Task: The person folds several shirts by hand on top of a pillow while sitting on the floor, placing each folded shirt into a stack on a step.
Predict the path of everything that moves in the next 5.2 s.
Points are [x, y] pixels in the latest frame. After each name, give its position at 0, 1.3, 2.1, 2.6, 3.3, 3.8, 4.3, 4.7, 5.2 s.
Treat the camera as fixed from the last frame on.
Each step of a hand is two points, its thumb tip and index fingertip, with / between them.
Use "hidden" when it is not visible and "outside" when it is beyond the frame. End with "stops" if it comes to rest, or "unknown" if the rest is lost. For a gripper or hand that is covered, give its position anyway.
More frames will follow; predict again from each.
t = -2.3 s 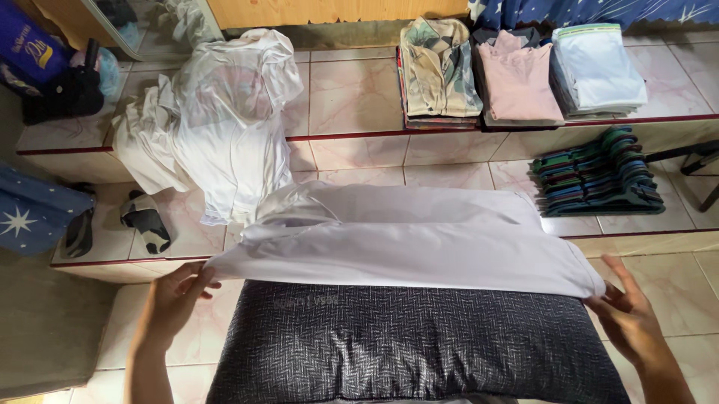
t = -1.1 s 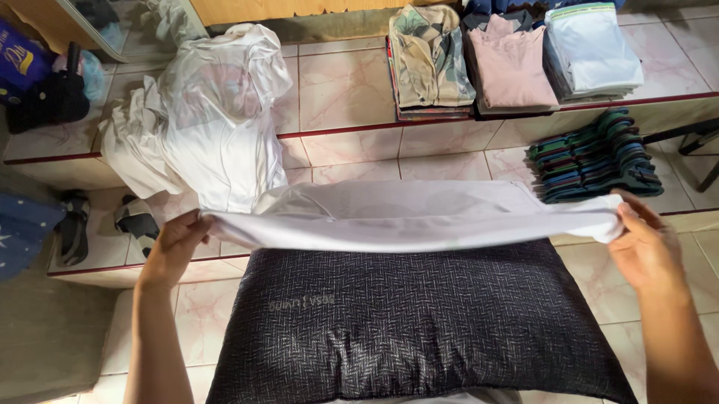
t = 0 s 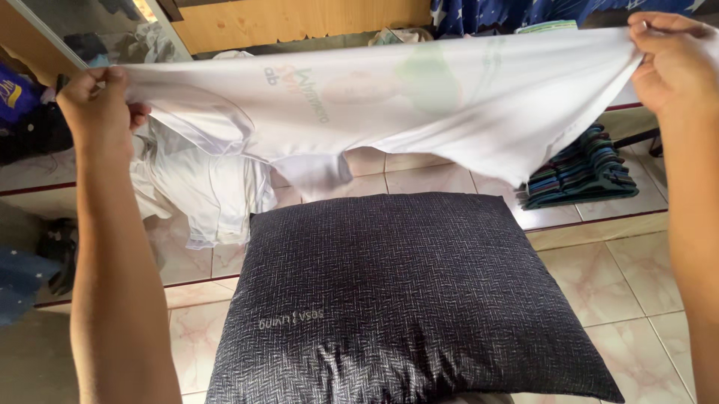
white T-shirt with green print and lettering: [388, 101] [383, 244] [428, 201] [430, 228] [383, 73] [347, 247] [388, 244] [396, 232] [399, 232]
left hand: [122, 71]/[130, 80] [178, 277]/[173, 277] [174, 247]/[188, 258] [291, 216]/[284, 214] outside [100, 156]/[132, 143] [236, 212]/[238, 219] [242, 261]/[251, 271] [227, 269]/[231, 279]
right hand: [637, 34]/[645, 25] [484, 195]/[481, 191] outside/[709, 37] [659, 62]/[637, 50] outside/[717, 5] [674, 232]/[663, 217] [537, 208]/[529, 199] [559, 232]/[537, 240] [583, 250]/[569, 251]

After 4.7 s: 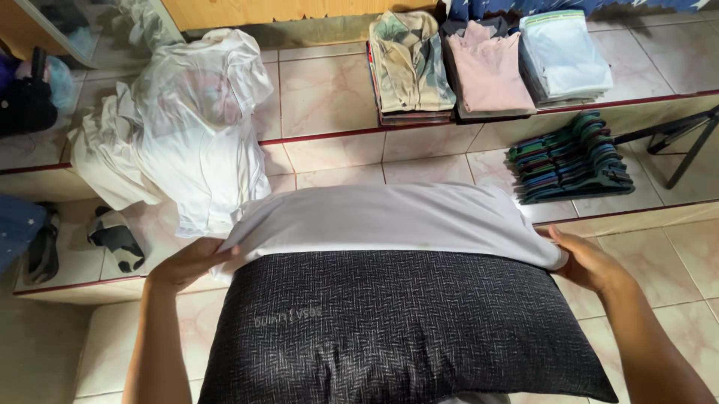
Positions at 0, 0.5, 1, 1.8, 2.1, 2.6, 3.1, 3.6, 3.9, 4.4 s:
white T-shirt with green print and lettering: [393, 220] [396, 220] [388, 211] [371, 161] [381, 221] [380, 240] [385, 242] [362, 250] [361, 243] [358, 242]
left hand: [234, 247]/[243, 257] [218, 255]/[222, 265] [186, 210]/[195, 208] [146, 196]/[132, 184] [183, 264]/[167, 244] [130, 293]/[106, 292] [176, 304]/[161, 288] [223, 239]/[224, 224] [268, 241]/[267, 224] [279, 260]/[260, 225]
right hand: [554, 223]/[531, 230] [577, 241]/[562, 242] [581, 215]/[578, 204] [605, 203]/[602, 197] [564, 272]/[554, 266] [573, 281]/[567, 274] [563, 283]/[557, 280] [383, 196]/[386, 185] [282, 189]/[292, 183] [295, 191]/[305, 184]

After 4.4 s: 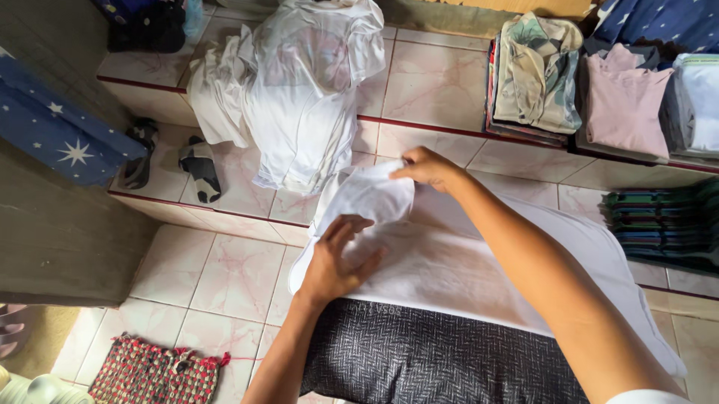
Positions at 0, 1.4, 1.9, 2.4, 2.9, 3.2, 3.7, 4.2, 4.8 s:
white T-shirt with green print and lettering: [449, 258] [483, 269] [478, 263] [478, 265] [473, 264] [474, 245] [466, 266] [471, 268] [464, 265]
left hand: [380, 258]/[368, 216] [306, 223]/[311, 209] [330, 159]/[324, 160] [362, 155]/[336, 174] [358, 147]/[353, 146] [330, 141]/[311, 137] [288, 197]/[295, 204] [297, 199]/[302, 198] [295, 189]/[288, 195]
right hand: [393, 183]/[402, 178] [422, 270]/[397, 231] [476, 216]/[474, 197] [588, 215]/[579, 227] [602, 216]/[606, 205] [677, 228]/[682, 207] [679, 300]/[663, 292] [595, 226]/[586, 215] [412, 216]/[412, 209]

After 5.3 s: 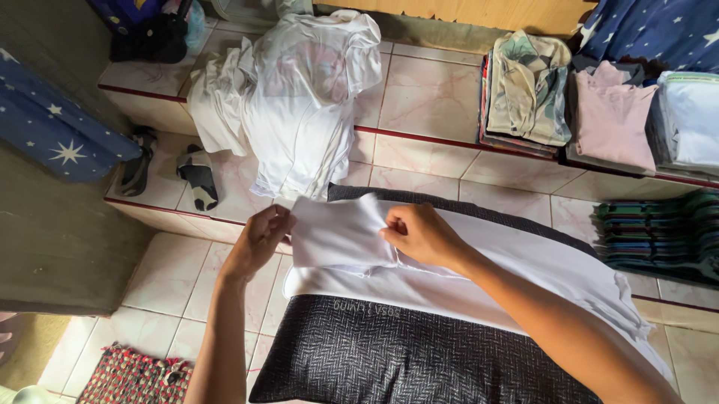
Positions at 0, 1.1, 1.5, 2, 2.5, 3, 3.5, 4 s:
white T-shirt with green print and lettering: [444, 273] [465, 268] [474, 275] [473, 275] [455, 271] [468, 274] [564, 292] [529, 277]
left hand: [296, 223]/[297, 226] [397, 275]/[395, 269] [427, 273]/[428, 267] [421, 269]/[418, 263] [384, 239]/[379, 226] [386, 245]/[388, 212] [458, 298]/[466, 248] [396, 201]/[394, 176]
right hand: [380, 235]/[394, 236] [586, 279]/[587, 274] [599, 341]/[601, 319] [643, 329]/[642, 332] [594, 308]/[592, 325] [636, 332]/[654, 284] outside [651, 268]/[666, 188]

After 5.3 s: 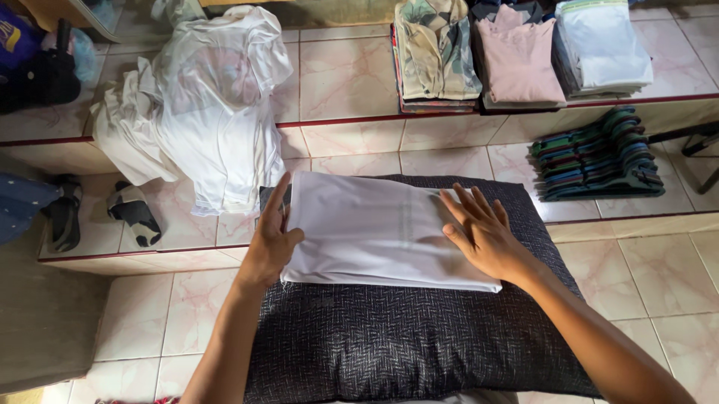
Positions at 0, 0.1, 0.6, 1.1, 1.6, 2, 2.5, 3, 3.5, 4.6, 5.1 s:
white T-shirt with green print and lettering: [388, 232] [386, 231] [395, 233] [399, 237] [400, 244] [395, 240] [408, 160] [374, 85] [351, 35] [330, 22] [342, 20]
left hand: [301, 235]/[289, 170] [298, 236]/[283, 178] [357, 215]/[353, 190] [354, 228]/[339, 195] [359, 246]/[323, 198] [327, 222]/[330, 224] [315, 168]/[357, 181] [346, 92]/[364, 94] [343, 75]/[349, 81] [323, 67]/[318, 49] [339, 56]/[326, 44]
right hand: [445, 230]/[445, 192] [444, 231]/[442, 198] [462, 189]/[463, 189] [451, 201]/[467, 170] [470, 240]/[489, 218] [469, 218]/[462, 223] [428, 108]/[413, 100] [341, 97]/[328, 95] [357, 105]/[341, 97] [344, 74]/[343, 57] [347, 72]/[354, 54]

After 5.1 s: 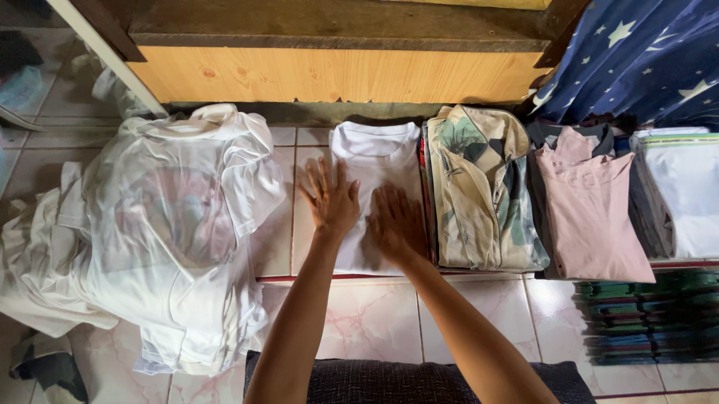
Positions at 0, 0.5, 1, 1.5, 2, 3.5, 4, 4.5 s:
white T-shirt with green print and lettering: [374, 196] [370, 206] [367, 208] [385, 215] stops
white T-shirt with round pink print: [180, 227] [180, 227] [180, 227] [180, 227] [175, 236] outside outside outside
left hand: [357, 186]/[339, 164] [334, 199]/[332, 179] [343, 203]/[343, 178] [337, 202]/[323, 173] [241, 195]/[236, 198] outside outside outside
right hand: [367, 219]/[378, 190] [331, 267]/[320, 234] [338, 292]/[328, 285] [333, 319]/[318, 287] [335, 337]/[330, 307] [586, 388]/[614, 357] outside outside

